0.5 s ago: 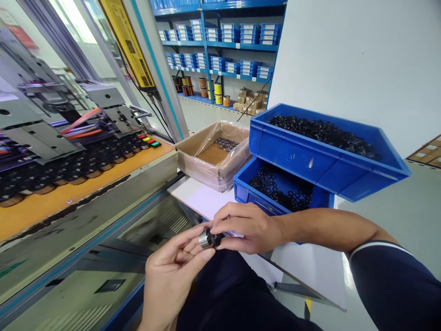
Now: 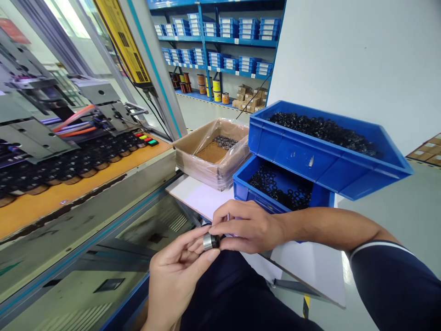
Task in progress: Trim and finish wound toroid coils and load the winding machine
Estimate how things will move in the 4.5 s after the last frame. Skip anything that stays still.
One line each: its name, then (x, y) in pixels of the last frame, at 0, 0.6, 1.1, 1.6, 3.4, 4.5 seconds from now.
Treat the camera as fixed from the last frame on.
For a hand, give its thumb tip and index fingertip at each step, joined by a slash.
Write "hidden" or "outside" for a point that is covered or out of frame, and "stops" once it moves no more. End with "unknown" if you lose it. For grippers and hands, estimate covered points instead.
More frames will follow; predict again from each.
silver metal ring core: (208, 242) (205, 241) (205, 241) (205, 242) (190, 232) (206, 238)
black plastic ring insert: (215, 242) (213, 240) (213, 241) (213, 242) (184, 234) hidden
left hand: (218, 247)/(210, 227) (216, 247)/(207, 227) (216, 247)/(207, 226) (216, 248)/(207, 227) (203, 233)/(193, 219) (218, 240)/(206, 222)
right hand: (217, 246)/(212, 235) (216, 249)/(214, 236) (216, 245)/(210, 235) (215, 246)/(211, 236) (296, 130)/(302, 139) (218, 237)/(212, 230)

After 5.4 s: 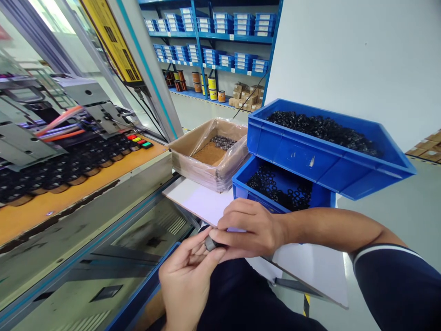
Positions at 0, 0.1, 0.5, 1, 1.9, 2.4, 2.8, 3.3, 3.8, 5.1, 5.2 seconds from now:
silver metal ring core: (210, 244) (213, 245) (216, 250) (216, 242) (24, 196) hidden hidden hidden hidden hidden hidden
black plastic ring insert: (213, 246) (213, 246) (213, 245) (213, 236) hidden hidden hidden hidden hidden hidden hidden
silver metal ring core: hidden hidden hidden hidden hidden hidden hidden hidden (169, 231) (201, 257) (202, 257)
left hand: (220, 245)/(210, 230) (222, 245)/(209, 229) (213, 252)/(214, 242) (204, 242)/(212, 224) (25, 200)/(30, 202) (195, 139)/(192, 133) (221, 148)/(220, 144) (222, 141)/(220, 138) (179, 239)/(175, 228) (214, 262)/(201, 240) (215, 262)/(201, 240)
right hand: (217, 259)/(212, 238) (217, 255)/(213, 239) (224, 253)/(215, 247) (223, 250)/(218, 237) (264, 194)/(265, 196) unknown

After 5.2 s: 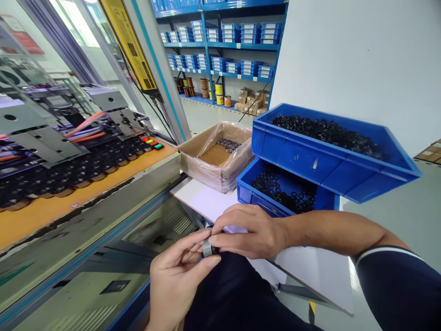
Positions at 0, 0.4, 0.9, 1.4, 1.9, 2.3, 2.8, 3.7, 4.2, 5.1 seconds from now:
silver metal ring core: (207, 248) (207, 247) (207, 247) (209, 247) (216, 248) (199, 246) (184, 237) (208, 240) (215, 243) (219, 237)
left hand: (219, 254)/(206, 232) (220, 253)/(208, 230) (219, 253)/(207, 231) (221, 254)/(210, 231) (220, 249)/(209, 236) (202, 249)/(197, 248) (199, 241)/(188, 227) (224, 245)/(212, 225) (228, 245)/(214, 228) (211, 235)/(212, 213)
right hand: (219, 251)/(212, 240) (219, 252)/(213, 237) (219, 252)/(214, 239) (217, 253)/(214, 236) (224, 249)/(218, 242) (271, 154)/(269, 143) unknown

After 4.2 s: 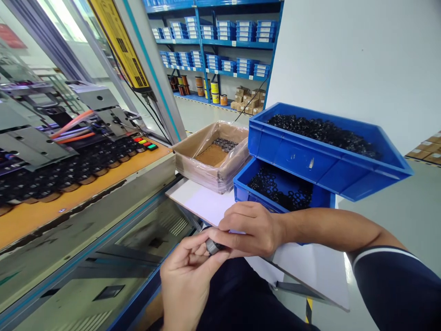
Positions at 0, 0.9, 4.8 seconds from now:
black plastic ring insert: (219, 246) (213, 235) hidden
left hand: (225, 248)/(210, 232) (208, 238)/(208, 216) unknown
right hand: (220, 256)/(212, 236) (221, 244)/(217, 235) unknown

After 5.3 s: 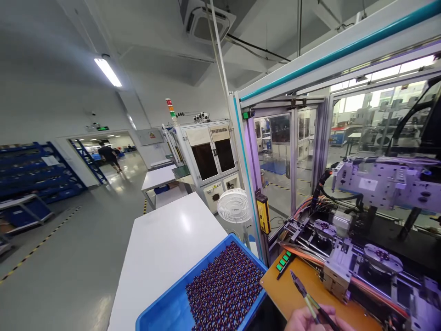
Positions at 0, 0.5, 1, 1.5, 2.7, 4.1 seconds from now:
black-handled wire cutters: hidden (314, 315) (362, 237) (342, 215) (329, 218) (408, 249)

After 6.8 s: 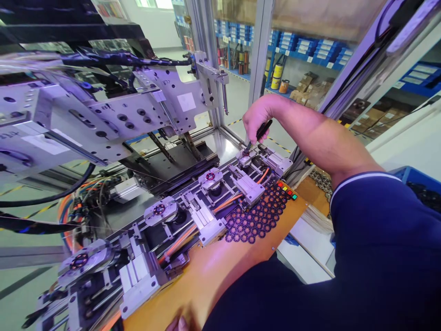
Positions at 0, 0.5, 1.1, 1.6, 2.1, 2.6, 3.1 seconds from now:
black-handled wire cutters: (255, 138) (220, 274) (214, 265) (214, 285) (218, 269) stops
right hand: (249, 147)/(257, 141) (249, 280)/(218, 263) (226, 272)/(226, 263) (215, 282)/(201, 284) (207, 268)/(188, 272) outside outside

